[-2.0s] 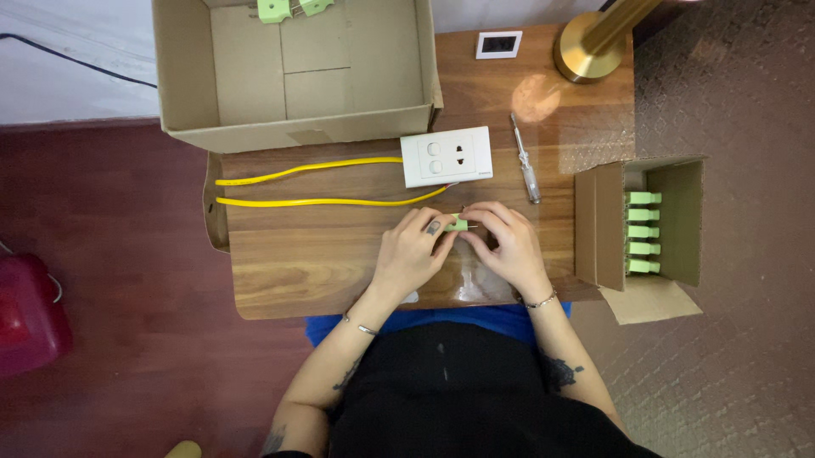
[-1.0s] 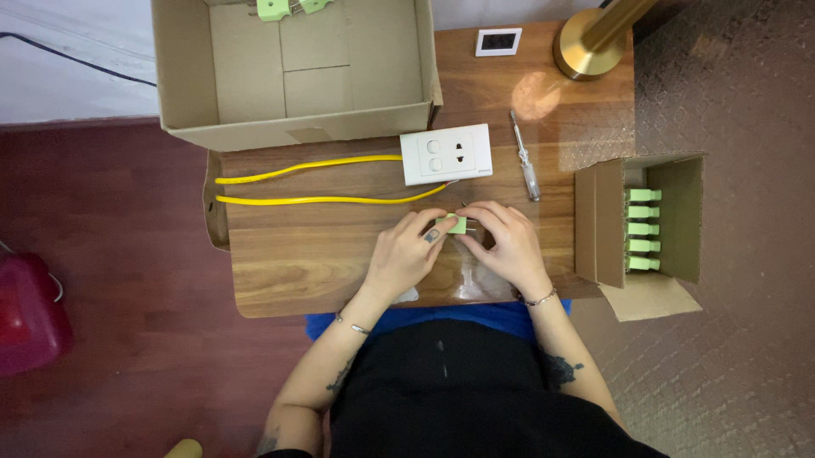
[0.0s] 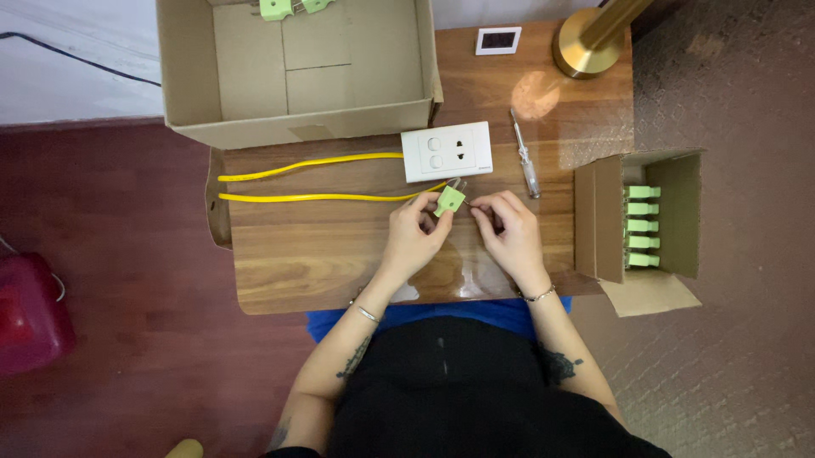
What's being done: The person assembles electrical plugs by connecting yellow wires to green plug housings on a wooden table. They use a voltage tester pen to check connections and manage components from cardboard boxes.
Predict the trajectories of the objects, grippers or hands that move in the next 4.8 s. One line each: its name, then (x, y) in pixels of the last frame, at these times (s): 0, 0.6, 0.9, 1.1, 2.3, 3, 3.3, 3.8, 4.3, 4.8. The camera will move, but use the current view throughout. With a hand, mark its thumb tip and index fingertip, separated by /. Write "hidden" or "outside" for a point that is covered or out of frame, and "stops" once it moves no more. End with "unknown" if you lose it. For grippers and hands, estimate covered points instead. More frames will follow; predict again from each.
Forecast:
clear voltage tester pen: (525, 156) (525, 156) (525, 156) (525, 156) (525, 156) (524, 161) (529, 182) (499, 231) (489, 231) (488, 230)
right hand: (475, 211)/(472, 206) (471, 207)/(469, 206) (465, 208)/(464, 208) (460, 210)/(461, 211) (475, 203)/(479, 198) (526, 178)/(539, 176) (536, 192)/(545, 186) (507, 240)/(512, 235) (496, 240)/(498, 233) (496, 240)/(497, 234)

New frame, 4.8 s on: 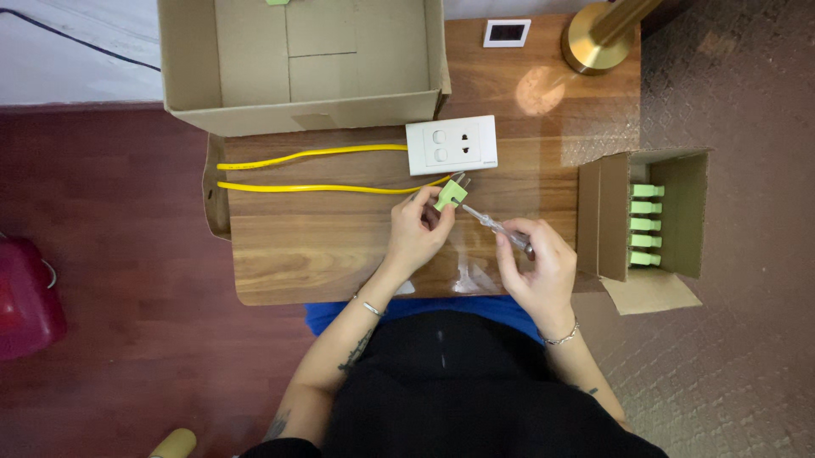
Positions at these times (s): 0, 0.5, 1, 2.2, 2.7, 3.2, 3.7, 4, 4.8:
right hand: (501, 235)/(503, 229) (494, 238)/(505, 227) (487, 230)/(500, 212) (509, 223)/(522, 211) (501, 228)/(506, 211) (504, 218)/(509, 204) (508, 219)/(508, 214) (506, 227)/(508, 213) (505, 225)/(510, 220)

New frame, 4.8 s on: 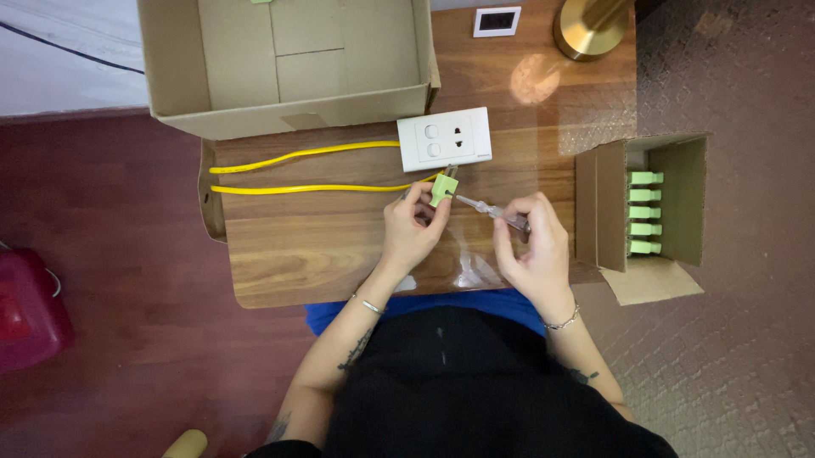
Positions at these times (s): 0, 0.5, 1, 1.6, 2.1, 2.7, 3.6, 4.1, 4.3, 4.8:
green two-pin plug: (443, 188) (443, 188) (446, 190) (445, 190) (443, 191) (445, 193) (447, 195) (608, 202) (701, 185) hidden
clear voltage tester pen: (489, 210) (488, 213) (485, 216) (486, 215) (480, 220) (485, 221) (519, 161) stops
left hand: (446, 203)/(440, 192) (445, 202)/(440, 189) (444, 203)/(441, 192) (441, 204)/(441, 191) (441, 204)/(439, 192) (442, 205)/(442, 192) (442, 204)/(443, 193) (596, 220)/(610, 189) (686, 189)/(682, 189) (640, 169)/(644, 179)
right hand: (501, 219)/(506, 215) (491, 222)/(500, 216) (490, 223)/(502, 224) (492, 227)/(498, 222) (485, 220)/(500, 236) (491, 220)/(507, 240) (521, 175)/(532, 173) (519, 181)/(536, 166) (526, 176)/(539, 165) (535, 170)/(541, 166)

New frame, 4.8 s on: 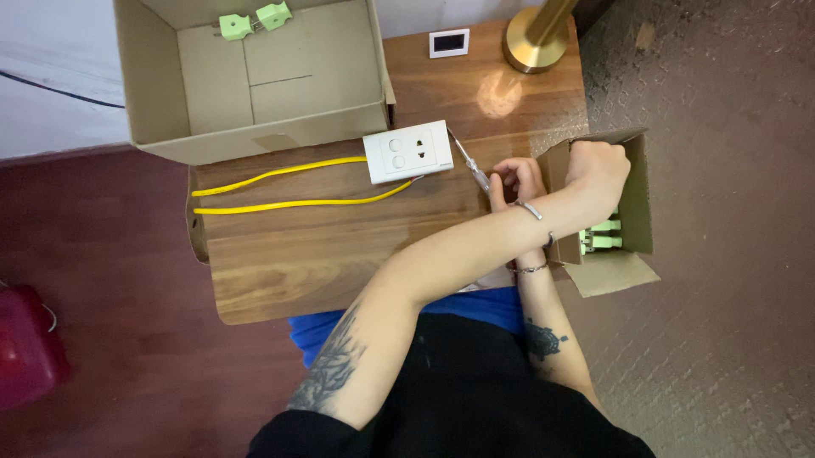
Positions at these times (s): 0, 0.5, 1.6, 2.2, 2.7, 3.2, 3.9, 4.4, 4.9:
clear voltage tester pen: (474, 168) (474, 168) (474, 168) (474, 168) (475, 171) (478, 174) (465, 187) (439, 186) (432, 192)
green two-pin plug: (273, 15) (273, 15) (302, 27) (415, 204) (423, 205) (420, 203) stops
left hand: (601, 169)/(606, 179) (509, 85)/(490, 93) (291, 42)/(287, 13) (413, 221)/(413, 194) (414, 226)/(432, 212) (421, 222)/(421, 201) stops
right hand: (496, 176)/(500, 171) (500, 173)/(497, 175) (501, 176)/(499, 177) (492, 179)/(491, 175) (481, 188)/(490, 179) (482, 191)/(493, 186) (463, 185)/(472, 179) (432, 187)/(438, 174) (415, 197)/(430, 189)

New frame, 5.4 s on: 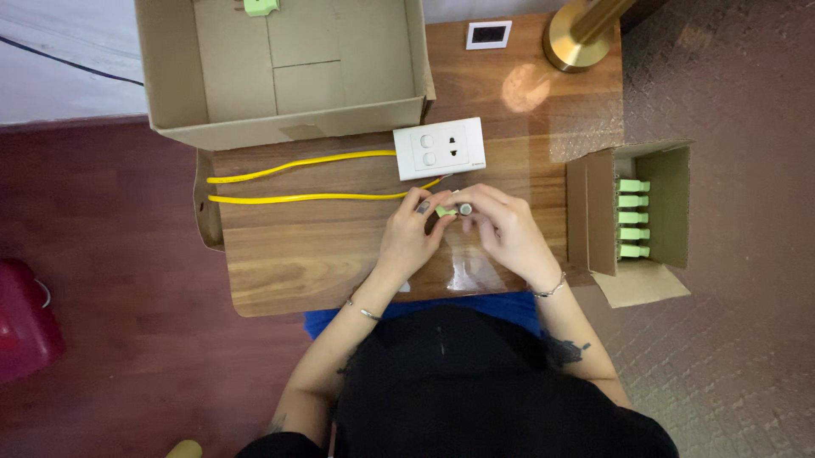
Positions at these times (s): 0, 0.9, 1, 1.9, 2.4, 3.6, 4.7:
clear voltage tester pen: (462, 209) (468, 201) (470, 204) (464, 201) (465, 198) (535, 167) (515, 158)
left hand: (451, 218)/(449, 197) (451, 219)/(449, 197) (450, 218)/(450, 198) (451, 219)/(449, 196) (452, 219)/(448, 199) (452, 220)/(451, 198) (449, 237)/(452, 214)
right hand: (473, 208)/(446, 210) (448, 225)/(459, 191) (445, 217)/(459, 197) (447, 214)/(453, 201) (448, 211)/(457, 189) (534, 174)/(546, 173) (514, 184)/(524, 174)

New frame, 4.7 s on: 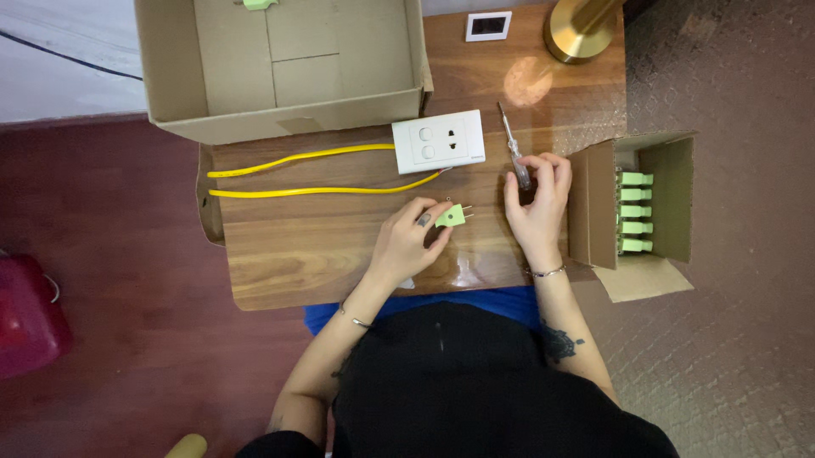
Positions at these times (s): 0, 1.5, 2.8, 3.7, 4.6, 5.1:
right hand: (513, 175)/(522, 165) (473, 200)/(472, 190) (480, 196)/(479, 196) (485, 203)/(485, 204) (473, 216)/(474, 216) (465, 224)/(465, 210)

